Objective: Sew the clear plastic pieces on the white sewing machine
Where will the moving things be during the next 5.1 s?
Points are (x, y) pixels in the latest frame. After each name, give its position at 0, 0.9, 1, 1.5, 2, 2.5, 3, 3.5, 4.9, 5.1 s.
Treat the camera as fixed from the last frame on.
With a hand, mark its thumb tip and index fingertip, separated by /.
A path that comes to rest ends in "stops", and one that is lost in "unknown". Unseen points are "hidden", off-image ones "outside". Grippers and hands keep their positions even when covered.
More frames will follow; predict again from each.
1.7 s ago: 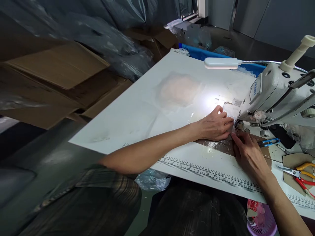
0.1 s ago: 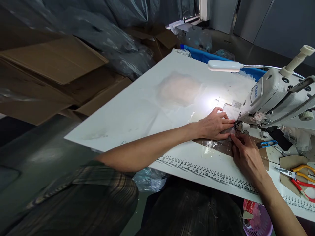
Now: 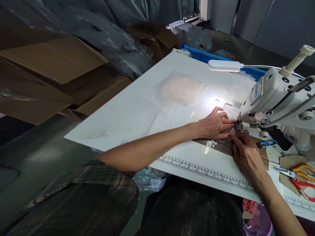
clear plastic piece: (224, 136) (225, 134) (225, 134) (228, 130) (228, 132) (228, 130) (228, 130) (228, 128) (227, 120) (228, 119)
left hand: (230, 133)/(234, 129) (231, 129)/(233, 126) (232, 129)/(232, 126) (230, 123)/(230, 124) (229, 131)/(230, 131) (230, 132)/(229, 132) (230, 132)/(228, 133) (230, 132)/(228, 133) (229, 134)/(230, 126) (229, 134)/(231, 125)
right hand: (235, 143)/(229, 135) (235, 141)/(230, 131) (235, 140)/(230, 131) (246, 136)/(243, 129) (242, 137)/(237, 130) (239, 138)/(232, 130) (241, 137)/(233, 130) (240, 138)/(232, 132) (251, 126)/(243, 131) (246, 135)/(244, 130)

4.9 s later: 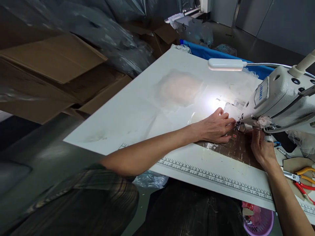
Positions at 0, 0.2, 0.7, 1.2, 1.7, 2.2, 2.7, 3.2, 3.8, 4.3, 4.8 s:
clear plastic piece: (228, 121) (229, 120) (230, 118) (238, 96) hidden hidden hidden hidden hidden hidden hidden
clear plastic piece: hidden hidden hidden hidden hidden hidden hidden hidden (185, 93) (215, 140) (214, 137)
left hand: (231, 136)/(231, 127) (231, 136)/(233, 125) (230, 130)/(233, 123) (244, 93)/(242, 94) (216, 96)/(222, 89) (161, 127)/(158, 125) (217, 162)/(211, 158) (165, 131)/(167, 135) (184, 98)/(182, 96) (216, 140)/(214, 141) (211, 120)/(210, 122)
right hand: (254, 128)/(245, 132) (248, 137)/(247, 131) (248, 139)/(245, 134) (244, 140)/(242, 132) (243, 143)/(240, 133) (242, 144)/(239, 135) (243, 143)/(241, 133) stops

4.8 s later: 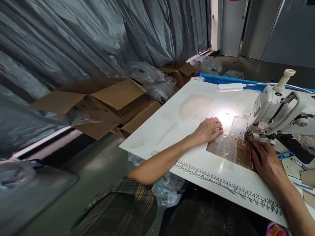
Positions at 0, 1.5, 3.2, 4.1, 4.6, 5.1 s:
clear plastic piece: (225, 146) (234, 151) (228, 143) (232, 147) (234, 147) (235, 148)
left hand: (221, 130)/(220, 133) (238, 141)/(236, 143) (242, 130)/(243, 124) (238, 150)/(238, 149) stops
right hand: (253, 149)/(250, 142) (247, 149)/(243, 143) (241, 148)/(237, 142) (246, 161)/(236, 153) (250, 151)/(242, 143) (251, 153)/(241, 144)

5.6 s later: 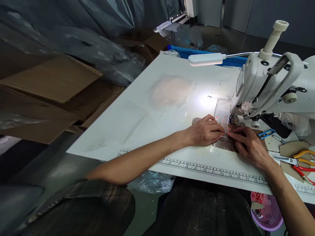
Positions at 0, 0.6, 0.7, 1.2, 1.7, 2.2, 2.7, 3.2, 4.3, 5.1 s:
clear plastic piece: (219, 134) (218, 134) (218, 134) (218, 135) (220, 131) (219, 129) (220, 128) (220, 128) (220, 126) (220, 122)
left hand: (221, 135)/(222, 137) (222, 142)/(224, 126) (222, 141)/(224, 126) (223, 142)/(225, 125) (224, 131)/(225, 124) (225, 129)/(230, 120) (226, 130)/(230, 120) (222, 135)/(223, 132) (220, 139)/(223, 136) (222, 138)/(224, 129)
right hand: (236, 139)/(224, 133) (234, 141)/(224, 136) (234, 141)/(224, 136) (234, 141)/(224, 136) (234, 139)/(224, 134) (234, 137)/(224, 131) (234, 136)/(226, 131) (235, 136)/(226, 130) (235, 136)/(226, 129) (232, 132)/(228, 124)

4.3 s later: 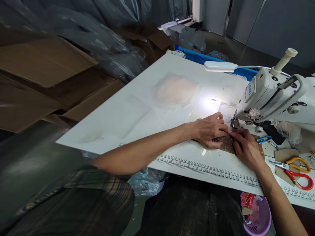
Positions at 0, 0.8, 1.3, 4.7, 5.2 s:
clear plastic piece: (222, 129) (222, 125) (223, 122) hidden hidden
clear plastic piece: hidden hidden hidden (181, 91) (213, 136)
left hand: (221, 142)/(224, 139) (223, 140)/(224, 132) (225, 140)/(227, 127) (177, 89)/(176, 94) (218, 145)/(213, 146)

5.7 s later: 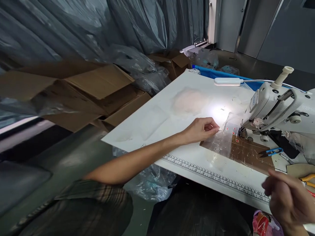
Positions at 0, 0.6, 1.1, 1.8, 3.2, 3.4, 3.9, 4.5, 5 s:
clear plastic piece: (220, 140) (222, 138) (227, 145) stops
left hand: (218, 131)/(216, 132) (229, 125)/(229, 126) (235, 145)/(237, 140) (234, 146)/(233, 138) (233, 144)/(230, 145) stops

